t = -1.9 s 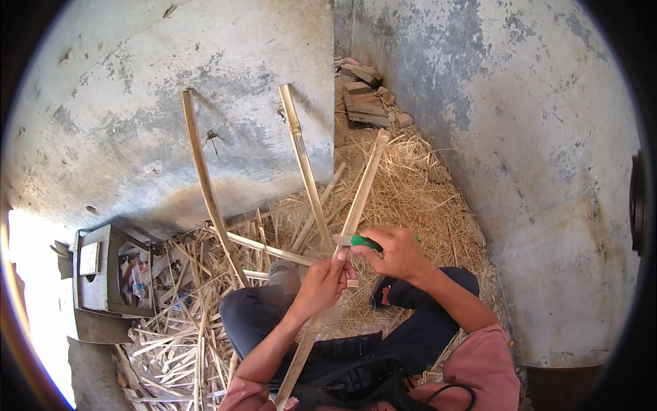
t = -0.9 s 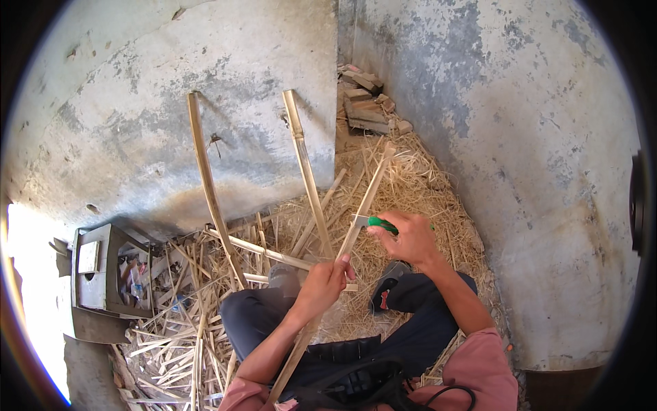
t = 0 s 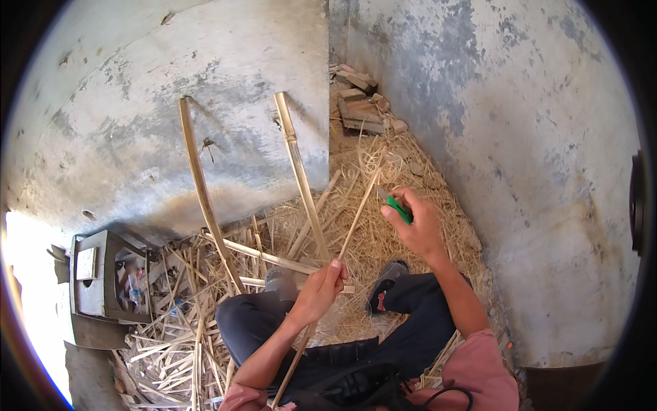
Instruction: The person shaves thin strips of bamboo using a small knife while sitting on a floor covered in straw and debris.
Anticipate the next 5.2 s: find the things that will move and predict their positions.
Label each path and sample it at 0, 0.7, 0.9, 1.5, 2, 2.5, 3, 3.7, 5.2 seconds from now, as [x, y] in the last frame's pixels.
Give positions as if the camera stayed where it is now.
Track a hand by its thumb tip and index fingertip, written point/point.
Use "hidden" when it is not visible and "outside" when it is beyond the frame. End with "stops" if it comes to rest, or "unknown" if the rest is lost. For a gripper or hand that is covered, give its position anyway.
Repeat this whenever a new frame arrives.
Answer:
green-handled utility knife: [394, 204] [405, 202] [405, 205] [388, 215] [357, 248] [352, 248] [367, 230] [375, 218] [355, 243]
left hand: [337, 261]/[343, 278] [360, 260]/[357, 251] [355, 258]/[360, 250] [345, 256]/[361, 257] [344, 257]/[348, 261] [340, 257]/[343, 263] [339, 258]/[344, 268] [342, 257]/[344, 267] [331, 252]/[350, 268]
right hand: [384, 207]/[390, 198] [377, 209]/[391, 191] [377, 211]/[388, 192] [371, 218]/[376, 202] [352, 257]/[359, 246] [348, 257]/[354, 249] [357, 241]/[365, 232] [370, 224]/[377, 218] [350, 253]/[362, 242]

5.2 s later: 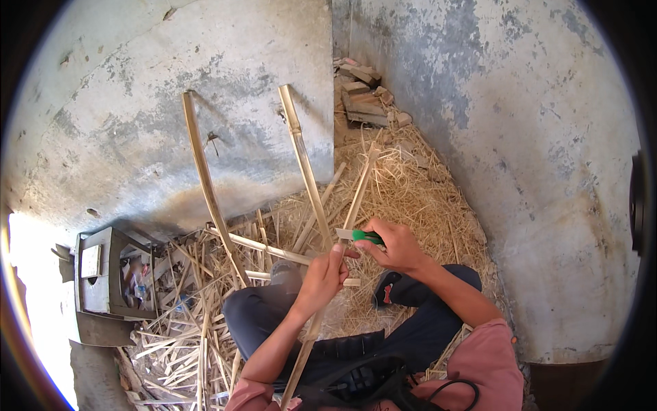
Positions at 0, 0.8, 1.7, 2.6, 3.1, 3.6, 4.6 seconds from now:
flat bamboo strip: [342, 244] [342, 243] [344, 244] [347, 251] [350, 249] [358, 253] [359, 251]
green-handled utility knife: [360, 235] [368, 225] [382, 203] [442, 163] [405, 195] [410, 197] [411, 192]
left hand: [337, 244]/[356, 260] [339, 245]/[351, 260] [341, 245]/[350, 263] [341, 254]/[352, 271] [353, 255]/[357, 265] [362, 262]/[361, 263] [357, 258]/[360, 265]
right hand: [356, 245]/[367, 234] [362, 233]/[374, 224] [375, 209]/[389, 205] [439, 160]/[444, 168] [389, 197]/[396, 184] [386, 198]/[391, 180] [384, 200]/[399, 172]

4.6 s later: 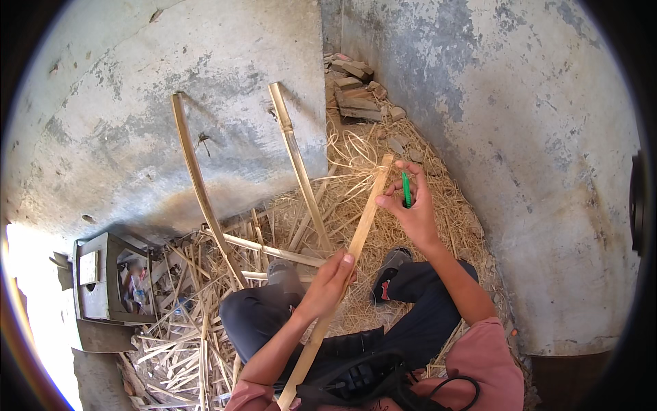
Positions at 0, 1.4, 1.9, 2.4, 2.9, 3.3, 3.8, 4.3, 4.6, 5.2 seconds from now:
flat bamboo strip: [355, 250] [335, 250] [345, 256] [336, 251] [336, 252] [344, 255] [348, 245] [349, 247] [350, 248] [345, 259]
green-handled utility knife: [407, 188] [357, 235] [419, 172] [356, 239] [360, 230] [417, 171] [385, 203] [385, 202] [388, 206] [397, 194]
left hand: [353, 257]/[356, 264] [339, 258]/[336, 252] [349, 265]/[341, 267] [340, 259]/[337, 257] [338, 260]/[333, 261] [347, 266]/[340, 264] [343, 252]/[346, 267] [348, 254]/[345, 268] [349, 254]/[345, 268] [348, 273]/[341, 275]
right hand: [378, 197]/[394, 168] [351, 247]/[357, 238] [410, 176]/[412, 179] [353, 249]/[358, 239] [356, 239]/[362, 232] [411, 173]/[413, 179] [378, 208]/[372, 188] [374, 210]/[375, 192] [378, 211]/[376, 194] [382, 202]/[386, 180]

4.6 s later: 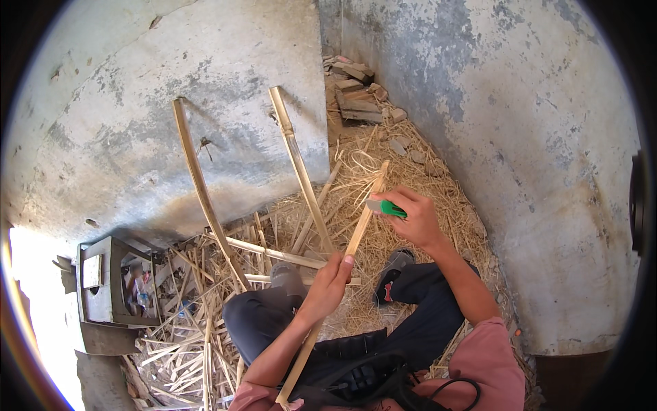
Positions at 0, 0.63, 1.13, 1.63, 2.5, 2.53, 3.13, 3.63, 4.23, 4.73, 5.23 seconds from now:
flat bamboo strip: [351, 250] [346, 261] [337, 250] [334, 252] [343, 255] [345, 256] [345, 260] [340, 250] [337, 249] [347, 258] [346, 259]
green-handled utility knife: [388, 208] [397, 196] [358, 236] [354, 242] [397, 187] [400, 186] [419, 172] [363, 235] [361, 232] [406, 181] [421, 171]
left hand: [350, 256]/[346, 270] [350, 275]/[342, 277] [341, 259]/[340, 254] [339, 258]/[338, 257] [347, 265]/[345, 263] [347, 266]/[346, 263] [350, 264]/[347, 273] [339, 253]/[343, 279] [338, 255]/[337, 273] [350, 264]/[347, 274] [347, 263]/[348, 275]
right hand: [379, 213]/[376, 196] [382, 204]/[386, 181] [354, 245]/[360, 236] [349, 252]/[354, 244] [391, 190]/[399, 189] [391, 189]/[399, 190] [413, 177]/[415, 178] [358, 243]/[365, 234] [358, 240]/[365, 233] [400, 185]/[406, 186] [416, 176]/[418, 178]

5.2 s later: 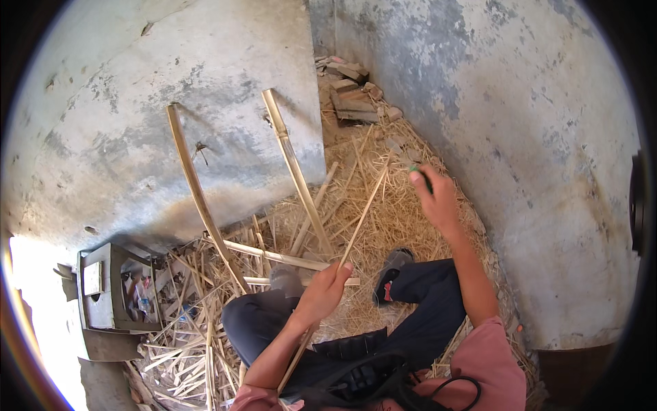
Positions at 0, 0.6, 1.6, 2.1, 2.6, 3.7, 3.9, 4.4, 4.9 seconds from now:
flat bamboo strip: [343, 260] [338, 250] [341, 256] [346, 255] [335, 246] [351, 257] [351, 256] [351, 256] [336, 255]
green-handled utility knife: [417, 171] [356, 238] [395, 187] [400, 193] [383, 206] [391, 202] [392, 201] [393, 200] [371, 223]
left hand: [344, 264]/[346, 276] [333, 255]/[337, 272] [338, 260]/[339, 275] [337, 255]/[357, 274] [335, 251]/[344, 259] [352, 267]/[346, 266] [350, 264]/[345, 267] [346, 264]/[341, 267] [347, 262]/[343, 259]
right hand: [412, 176]/[414, 177] [353, 247]/[362, 239] [388, 193]/[394, 195] [390, 196]/[400, 189] [379, 215]/[387, 208] [368, 216]/[384, 210] [368, 217]/[384, 209] [372, 214]/[386, 206] [365, 232]/[370, 226]

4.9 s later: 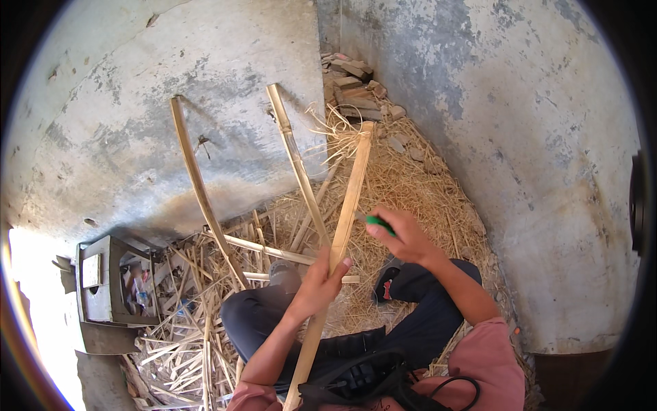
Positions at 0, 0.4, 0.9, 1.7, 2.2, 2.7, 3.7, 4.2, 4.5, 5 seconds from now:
green-handled utility knife: [374, 221] [358, 241] [356, 245] [357, 242] [396, 193] [356, 243] [360, 236] [402, 190] [365, 231] [357, 244]
left hand: [348, 259]/[345, 256] [345, 256]/[343, 244] [342, 255]/[346, 256] [341, 257]/[341, 257] [349, 261]/[351, 276] [338, 253]/[343, 272] [337, 253]/[339, 274] [346, 255]/[345, 268] [340, 251]/[341, 261] [345, 255]/[342, 256]
right hand: [368, 229]/[372, 224] [353, 251]/[359, 240] [352, 256]/[357, 245] [352, 253]/[358, 242] [392, 199]/[394, 198] [353, 252]/[359, 242] [357, 241]/[364, 233] [396, 195]/[399, 195] [360, 241]/[366, 231] [353, 256]/[358, 244]

